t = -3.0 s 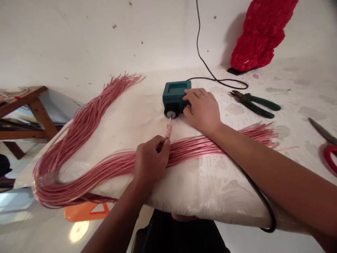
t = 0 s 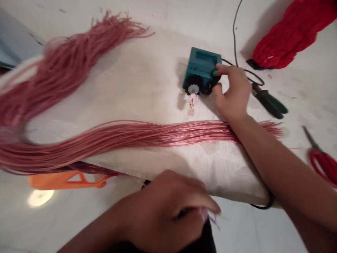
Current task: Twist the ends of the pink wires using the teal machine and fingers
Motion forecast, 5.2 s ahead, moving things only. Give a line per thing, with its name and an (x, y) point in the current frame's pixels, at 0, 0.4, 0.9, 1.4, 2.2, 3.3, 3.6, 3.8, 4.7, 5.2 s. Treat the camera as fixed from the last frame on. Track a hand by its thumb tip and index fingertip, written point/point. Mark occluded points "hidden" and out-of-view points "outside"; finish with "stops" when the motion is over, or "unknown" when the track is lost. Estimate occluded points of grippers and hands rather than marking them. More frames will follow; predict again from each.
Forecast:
single pink wire: (212, 218) (140, 190) (112, 179) hidden hidden hidden hidden hidden hidden hidden
single pink wire: hidden hidden hidden hidden hidden (183, 145) (206, 179) (217, 196) outside outside
left hand: (197, 209)/(231, 221) (140, 179)/(139, 180) (127, 192)/(125, 185) unknown
right hand: (216, 84)/(211, 75) (214, 84)/(212, 76) (218, 89)/(211, 76) (214, 87)/(214, 79) (217, 89)/(213, 78) (201, 204)/(186, 195) (249, 167)/(220, 160) (296, 176)/(259, 194) unknown

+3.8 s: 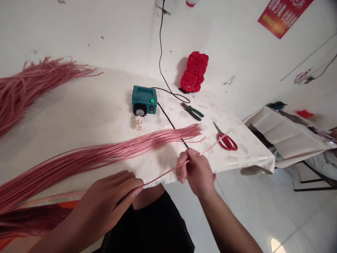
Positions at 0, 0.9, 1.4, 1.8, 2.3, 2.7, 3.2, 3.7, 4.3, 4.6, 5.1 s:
single pink wire: (159, 177) (152, 224) outside outside outside (154, 201) (155, 206) outside outside outside outside
left hand: (139, 187)/(143, 193) (135, 163)/(138, 152) (163, 162)/(169, 149) (167, 160)/(171, 148) (167, 160)/(171, 148) (167, 160)/(171, 148) (167, 160)/(171, 144) outside outside outside outside
right hand: (188, 148)/(178, 165) (222, 212)/(199, 211) (226, 240)/(199, 248) (180, 252)/outside (197, 217)/(177, 220) (209, 192)/(194, 186) (210, 197)/(196, 192) outside outside outside outside

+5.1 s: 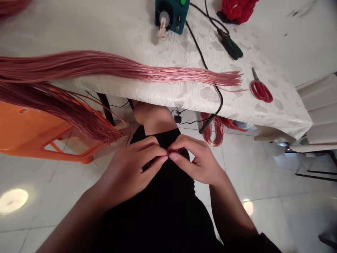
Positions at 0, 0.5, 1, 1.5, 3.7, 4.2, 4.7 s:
single pink wire: (168, 153) (166, 157) (168, 158) (166, 160) (168, 179) (167, 163) (174, 161)
left hand: (164, 156)/(166, 159) (159, 160)/(159, 163) (164, 160)/(166, 165) (162, 160)/(158, 170) unknown
right hand: (173, 154)/(170, 155) (171, 158)/(179, 164) (175, 156)/(181, 165) (167, 165)/(168, 162) (171, 177)/(172, 196) (168, 165)/(182, 177) (178, 158)/(184, 176)

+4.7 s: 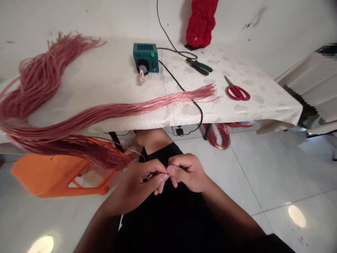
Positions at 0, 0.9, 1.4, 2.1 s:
left hand: (166, 173)/(168, 183) (163, 170)/(163, 178) stops
right hand: (168, 169)/(178, 184) (166, 170)/(168, 172) (174, 161)/(178, 170) (166, 171)/(172, 177)

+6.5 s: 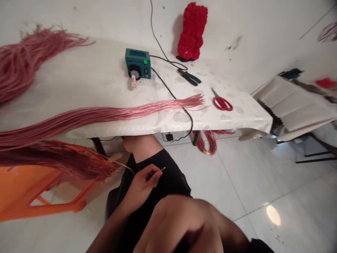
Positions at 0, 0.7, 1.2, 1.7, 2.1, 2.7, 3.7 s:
single pink wire: (128, 167) (156, 168) (154, 171) (155, 173) (155, 170) (147, 165) (151, 164)
left hand: (162, 171)/(159, 180) (153, 171)/(156, 172) (153, 173)/(156, 176) (153, 176)/(155, 176) (150, 174)/(153, 176) (144, 169)/(146, 170) (146, 169)/(147, 170)
right hand: outside (158, 170)/(153, 167) (156, 171)/(154, 173) (157, 173)/(156, 173) (160, 171)/(159, 174) (156, 178)/(151, 174) (198, 149)/(200, 151)

